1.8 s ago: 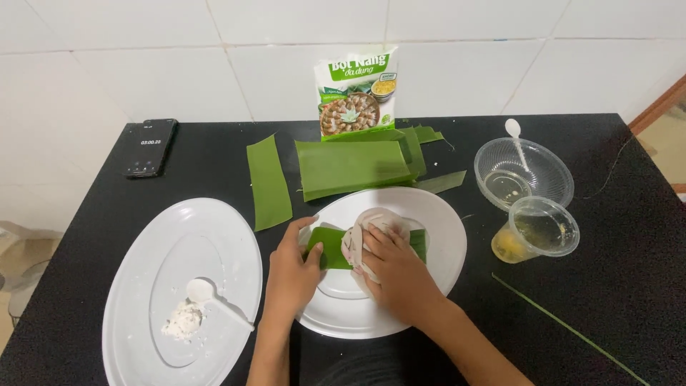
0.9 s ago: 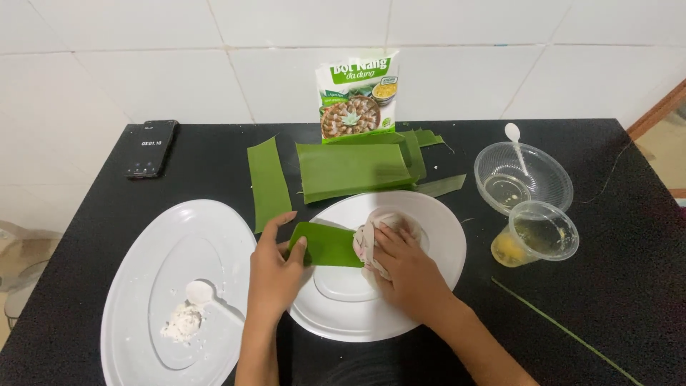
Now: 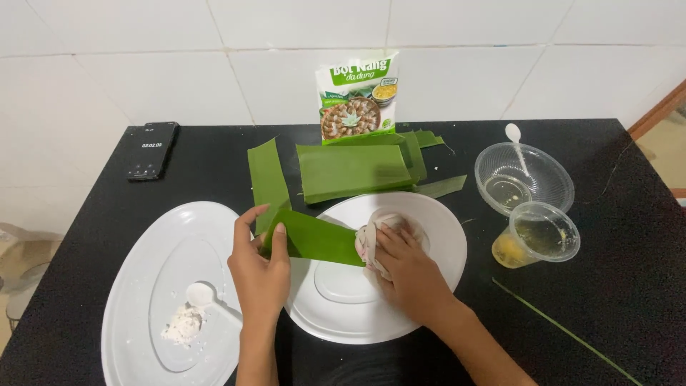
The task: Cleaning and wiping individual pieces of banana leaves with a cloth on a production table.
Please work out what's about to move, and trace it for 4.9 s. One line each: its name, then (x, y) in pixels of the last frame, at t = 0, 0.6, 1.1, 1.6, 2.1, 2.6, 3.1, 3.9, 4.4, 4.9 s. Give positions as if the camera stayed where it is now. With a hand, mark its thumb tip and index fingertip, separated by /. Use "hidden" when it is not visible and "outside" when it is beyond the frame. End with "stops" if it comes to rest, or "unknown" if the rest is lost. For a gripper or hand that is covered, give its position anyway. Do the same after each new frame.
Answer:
narrow banana leaf strip: (316, 238) (316, 238) (317, 238) (311, 236) (289, 228) (311, 232) (340, 237) (368, 224) (364, 228) (369, 230)
beige cloth with pink trim: (386, 238) (386, 238) (386, 238) (386, 238) (387, 238) (389, 239) (393, 238) (397, 267) stops
left hand: (279, 229)/(270, 210) (279, 229)/(271, 210) (278, 228)/(271, 211) (265, 226)/(256, 208) (244, 223)/(233, 205) (283, 229)/(286, 210) (327, 244)/(337, 219) (304, 228)/(313, 207) (309, 227)/(282, 265) (233, 199)/(234, 192)
right hand: (376, 271)/(367, 244) (373, 271)/(367, 248) (371, 269)/(366, 246) (373, 270)/(366, 246) (372, 270)/(367, 243) (371, 268)/(370, 243) (360, 285)/(377, 221) (422, 228)/(417, 228) (430, 223)/(417, 232) (434, 221)/(422, 224)

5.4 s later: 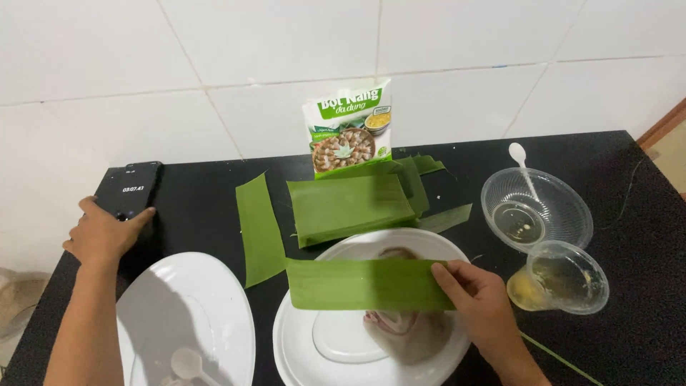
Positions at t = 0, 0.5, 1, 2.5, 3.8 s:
narrow banana leaf strip: (370, 284) (366, 281) (362, 286) (424, 335) outside
beige cloth with pink trim: (405, 324) (405, 324) (405, 324) (371, 311) (517, 298)
black smartphone: (133, 193) (114, 185) (128, 179) stops
left hand: (154, 212)/(95, 206) (126, 203)/(73, 196) (152, 183)/(121, 164) (324, 313)/(325, 316) (315, 373)/(341, 362)
right hand: (435, 270)/(428, 282) (430, 271)/(427, 288) (433, 270)/(430, 287) (350, 345)/(336, 308) (520, 294)/(510, 274)

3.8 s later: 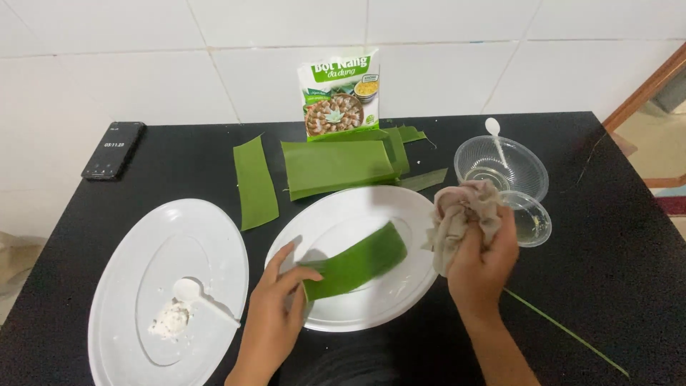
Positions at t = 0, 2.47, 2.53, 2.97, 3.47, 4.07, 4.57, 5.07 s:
narrow banana leaf strip: (352, 266) (656, 272) (656, 272) (656, 272) (656, 272) (656, 272) (677, 196) (558, 207)
beige cloth with pink trim: (464, 220) (450, 311) (447, 312) (431, 257) (450, 240) (486, 234) (514, 211) (500, 225)
white oval plate: (354, 258) (354, 258) (354, 258) (354, 258) (354, 258) (462, 248) (487, 233) (487, 233)
right hand: (466, 215)/(458, 198) (439, 324)/(447, 329) (437, 334)/(447, 337) (435, 290)/(421, 254) (438, 259)/(432, 228) (481, 256)/(477, 229) (524, 214)/(508, 197) (506, 253)/(491, 227)

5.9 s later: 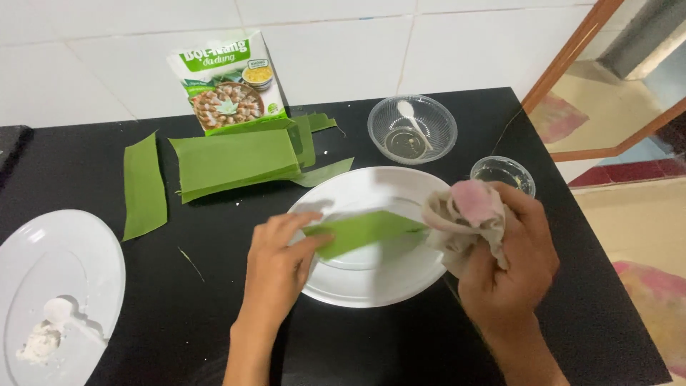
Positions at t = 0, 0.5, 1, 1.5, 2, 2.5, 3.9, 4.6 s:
narrow banana leaf strip: (362, 233) (354, 251) (206, 220) (148, 184) (157, 192) stops
beige cloth with pink trim: (467, 223) (385, 229) (395, 226) (394, 224) (393, 225) (388, 222) (384, 223) (391, 222)
wide banana leaf piece: (236, 161) (236, 161) (236, 161) (236, 161) (233, 153) (226, 121) hidden (357, 246)
left hand: (318, 245)/(331, 236) (322, 257)/(335, 256) (117, 264)/(123, 250) (121, 240)/(133, 231) (204, 188)/(207, 184) (187, 132)/(192, 131) (174, 232)/(195, 258) (319, 226)/(315, 234)
right hand: (470, 224)/(459, 202) (378, 265)/(367, 246) (388, 259)/(377, 223) (386, 258)/(375, 224) (386, 261)/(375, 224) (374, 255)/(374, 226) (366, 254)/(364, 206) (394, 224)/(395, 187)

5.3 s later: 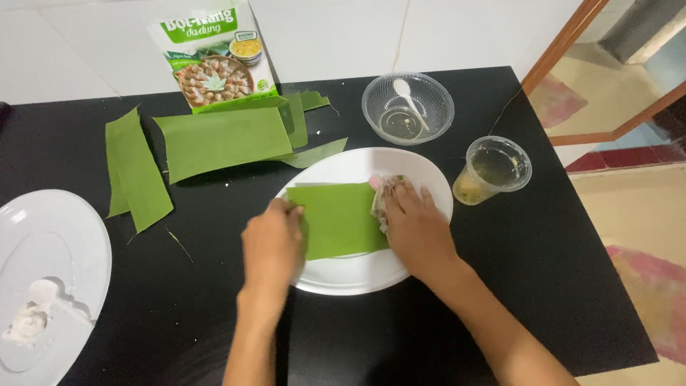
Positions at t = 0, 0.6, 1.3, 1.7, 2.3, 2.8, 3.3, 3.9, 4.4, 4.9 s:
beige cloth with pink trim: (390, 202) (365, 220) (365, 220) (365, 220) (360, 220) (321, 221) (386, 211) (458, 203) (326, 242) (372, 210)
wide banana leaf piece: (341, 220) (315, 226) (297, 231) (304, 233) (317, 235) (367, 226) (331, 229) (337, 216) (368, 209) (335, 232)
thin green leaf rib: hidden hidden (530, 219) (534, 172) (534, 206) stops
left hand: (296, 211)/(290, 219) (287, 223)/(275, 221) (269, 228)/(242, 241) (276, 228)/(249, 242) (283, 211)/(281, 222) (285, 222)/(282, 216) (264, 210)/(265, 218) (290, 273)/(313, 255) (303, 277)/(291, 291) (317, 280)/(328, 273)
right hand: (390, 216)/(385, 195) (387, 222)/(388, 190) (540, 228)/(540, 226) (537, 179)/(541, 182) (344, 261)/(339, 202) (315, 257)/(299, 217) (375, 232)/(372, 203) (471, 215)/(488, 177) (318, 262)/(297, 227) (371, 229)/(359, 196)

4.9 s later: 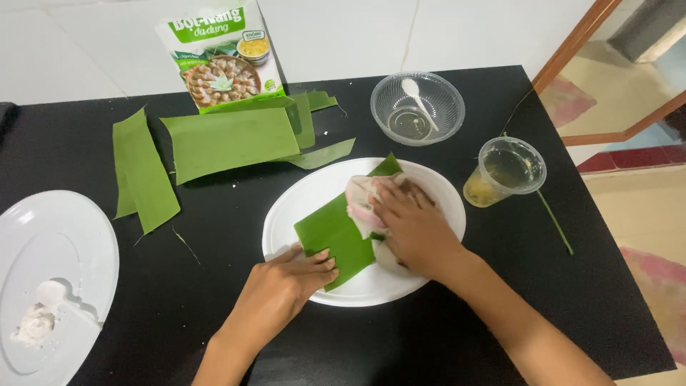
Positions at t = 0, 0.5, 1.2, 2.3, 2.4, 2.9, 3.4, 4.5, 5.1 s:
beige cloth with pink trim: (383, 212) (384, 207) (341, 235) (337, 229) (341, 236) (387, 222) (398, 219) (433, 218) (337, 232)
wide banana leaf piece: (343, 234) (328, 248) (379, 212) (384, 221) (382, 222) (346, 239) (277, 247) (336, 198) (381, 237)
left hand: (326, 283)/(337, 275) (279, 310)/(301, 299) (312, 267)/(313, 243) (307, 249)/(293, 217) (307, 249)/(295, 221) (310, 249)/(292, 226) (222, 269)/(210, 252) (295, 166)/(281, 160) (306, 242)/(289, 206)
right hand: (380, 231)/(368, 197) (384, 225)/(378, 188) (325, 231)/(326, 210) (321, 244)/(310, 216) (312, 252)/(309, 223) (378, 224)/(378, 203) (391, 219)/(382, 202) (447, 218)/(430, 183) (323, 257)/(312, 226)

